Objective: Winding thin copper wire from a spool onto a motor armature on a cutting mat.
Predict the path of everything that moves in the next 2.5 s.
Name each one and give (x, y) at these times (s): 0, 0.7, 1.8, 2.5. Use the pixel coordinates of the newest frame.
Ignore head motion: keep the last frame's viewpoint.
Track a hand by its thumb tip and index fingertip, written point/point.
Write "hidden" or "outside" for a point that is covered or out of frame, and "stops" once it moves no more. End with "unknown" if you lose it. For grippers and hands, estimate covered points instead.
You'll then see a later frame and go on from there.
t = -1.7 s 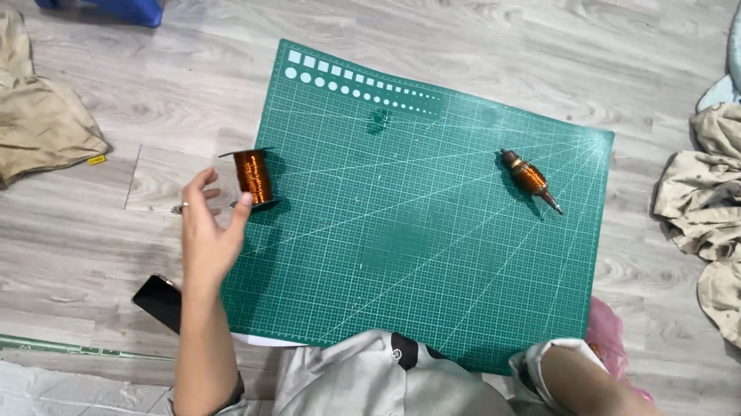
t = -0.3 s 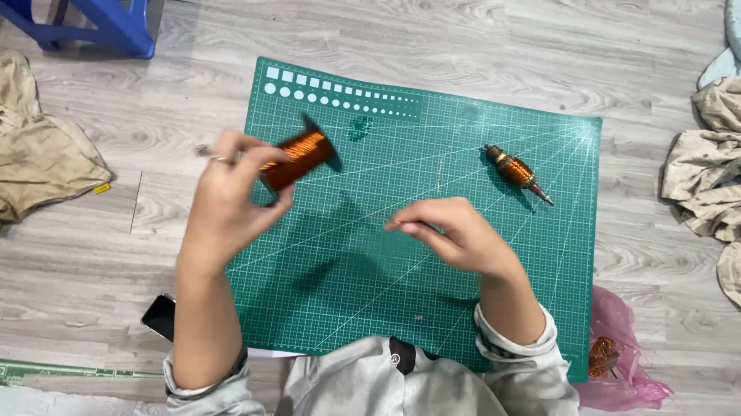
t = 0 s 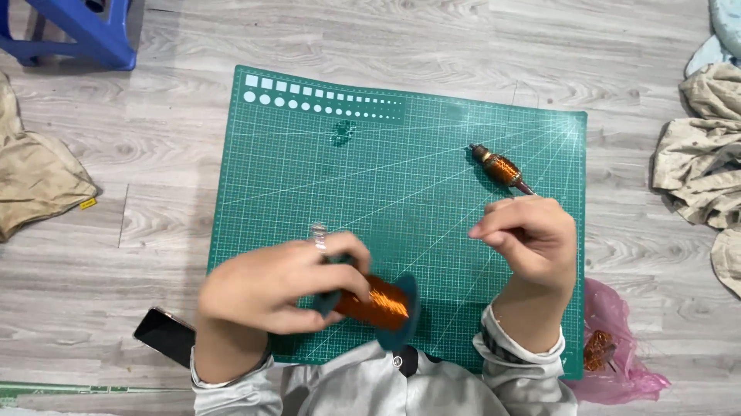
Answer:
spool of copper wire: (373, 303) (329, 124) (415, 281) (375, 271)
left hand: (329, 310)/(362, 291) (335, 154)/(306, 142) (383, 277)/(424, 272) (348, 285)/(393, 200)
right hand: (483, 237)/(483, 235) (392, 219)/(381, 234) (518, 224)/(497, 231) (423, 197)/(414, 208)

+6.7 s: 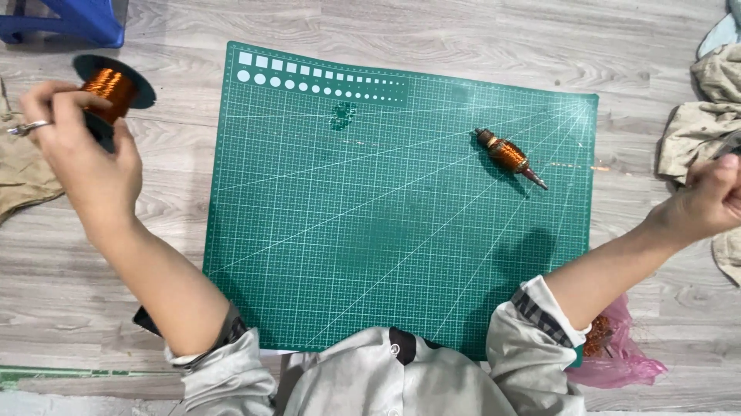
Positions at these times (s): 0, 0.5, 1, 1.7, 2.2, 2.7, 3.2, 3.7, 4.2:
spool of copper wire: (108, 96) (179, 203) (153, 379) (70, 105) (256, 238) (213, 135) (274, 133) (347, 202) (325, 83)
left hand: (113, 137)/(97, 110) (143, 221)/(172, 191) (109, 383)/(121, 352) (102, 131)/(97, 139) (231, 240)/(258, 220) (195, 157)/(195, 132) (267, 169)/(279, 151) (308, 211)/(315, 168) (328, 110)/(315, 99)

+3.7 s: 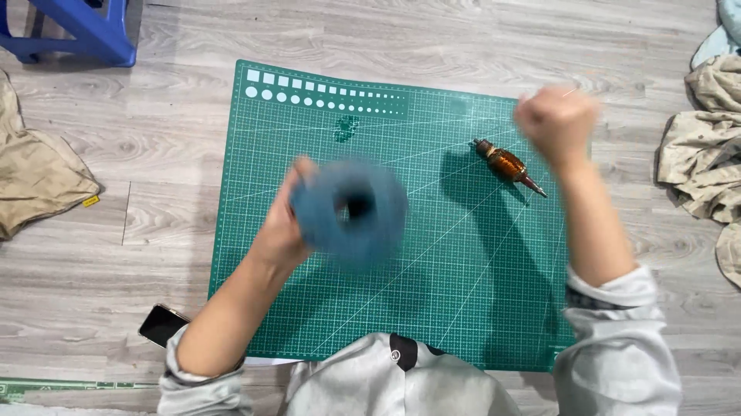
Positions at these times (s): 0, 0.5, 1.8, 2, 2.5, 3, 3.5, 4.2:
spool of copper wire: (350, 211) (330, 97) (390, 141) (408, 202) (407, 192) (395, 214) (396, 200) (403, 232)
left hand: (312, 219)/(319, 178) (332, 122)/(320, 112) (381, 166)/(379, 160) (390, 212)/(403, 193) (396, 209)/(376, 187) (376, 232)/(390, 220) (388, 218)/(360, 204) (392, 233)/(403, 217)
right hand: (533, 93)/(538, 123) (485, 195)/(499, 228) (434, 212)/(458, 233) (464, 198)/(493, 220) (409, 218)/(415, 231) (438, 221)/(439, 226) (405, 234)/(395, 227) (406, 227)/(408, 223)

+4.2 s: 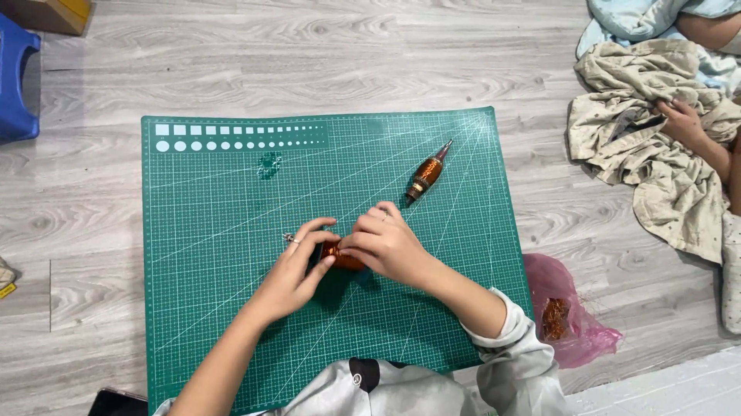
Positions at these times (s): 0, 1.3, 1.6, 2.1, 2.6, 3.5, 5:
spool of copper wire: (342, 255) (329, 234) (329, 242) (323, 236) (272, 221) (268, 215) (312, 230)
left hand: (331, 258)/(338, 241) (324, 246)/(309, 226) (338, 266)/(323, 226) (334, 254)/(314, 223) (289, 229)/(256, 210) (278, 220)/(247, 206) (321, 246)/(294, 227)
right hand: (342, 250)/(343, 246) (337, 245)/(334, 227) (336, 249)/(334, 239) (332, 245)/(338, 231) (338, 231)/(336, 229) (332, 265)/(318, 257) (339, 245)/(335, 242)

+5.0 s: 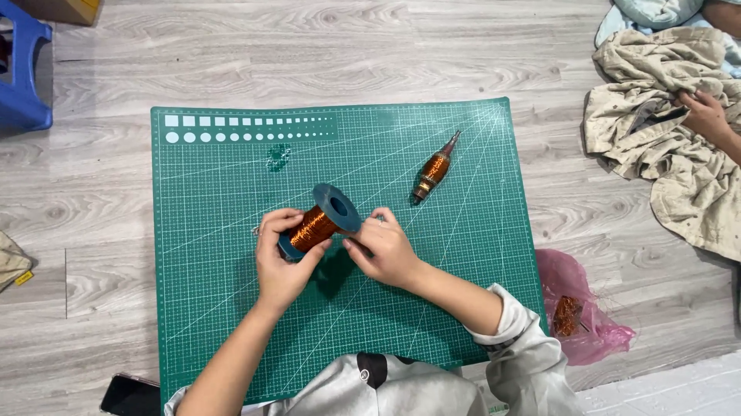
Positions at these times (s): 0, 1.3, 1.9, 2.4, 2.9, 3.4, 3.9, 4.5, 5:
spool of copper wire: (318, 224) (339, 286) (336, 274) (331, 272) (320, 268) (313, 277) (326, 286) (323, 285) (356, 254)
copper-wound motor armature: (434, 170) (434, 170) (434, 170) (434, 170) (427, 182) (436, 176) (426, 165) (423, 173) (417, 174)
left hand: (327, 240)/(300, 221) (320, 282)/(311, 254) (344, 273)/(332, 260) (335, 262)/(325, 255) (324, 253)/(314, 249) (319, 263)/(309, 258) (331, 276)/(321, 271) (326, 270)/(315, 265) (353, 235)/(341, 233)
right hand: (345, 240)/(341, 237) (349, 257)/(352, 254) (341, 266)/(344, 260) (353, 244)/(352, 242) (423, 196)/(418, 173) (435, 172)/(424, 168) (419, 172)/(420, 153) (413, 187)/(419, 157) (411, 192)/(416, 159)

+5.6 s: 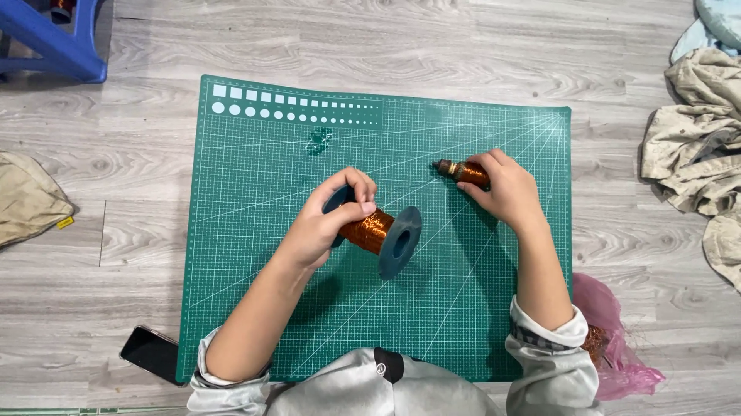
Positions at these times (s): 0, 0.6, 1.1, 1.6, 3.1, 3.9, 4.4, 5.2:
spool of copper wire: (373, 231) (361, 240) (356, 255) (383, 242) (403, 253) (390, 182) (385, 174) (393, 182)
copper-wound motor armature: (471, 173) (458, 188) (467, 170) (461, 181) stops
left hand: (376, 208)/(363, 207) (364, 218)/(352, 214) (357, 233)/(345, 226) (383, 220)/(368, 220) (407, 213)/(411, 211) (369, 168)/(369, 169) (380, 175)/(368, 174) (392, 194)/(397, 188)
right hand: (465, 187)/(472, 161) (444, 202)/(453, 174) (452, 178)/(470, 153) (428, 189)/(434, 152) (409, 222)/(406, 220) (398, 212)/(396, 205) (403, 211)/(402, 198) (407, 201)/(406, 199)

